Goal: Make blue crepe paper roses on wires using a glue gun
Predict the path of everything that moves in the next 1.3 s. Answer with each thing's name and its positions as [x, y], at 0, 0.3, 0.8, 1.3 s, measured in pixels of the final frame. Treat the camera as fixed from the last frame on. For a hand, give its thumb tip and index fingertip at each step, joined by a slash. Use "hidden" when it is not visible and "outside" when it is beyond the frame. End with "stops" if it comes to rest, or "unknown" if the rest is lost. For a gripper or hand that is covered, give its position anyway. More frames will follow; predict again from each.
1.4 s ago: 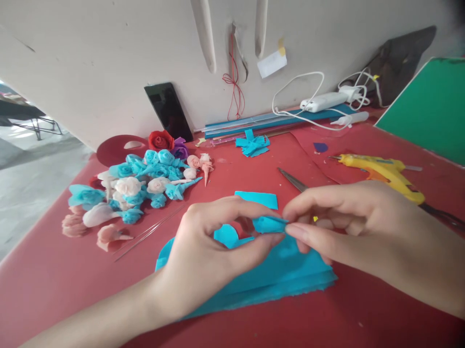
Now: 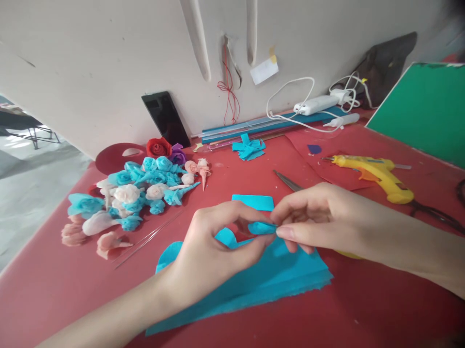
right hand: [271, 237]/[271, 239] [271, 241]/[274, 243] [268, 228]/[276, 245] [272, 215]/[276, 233]

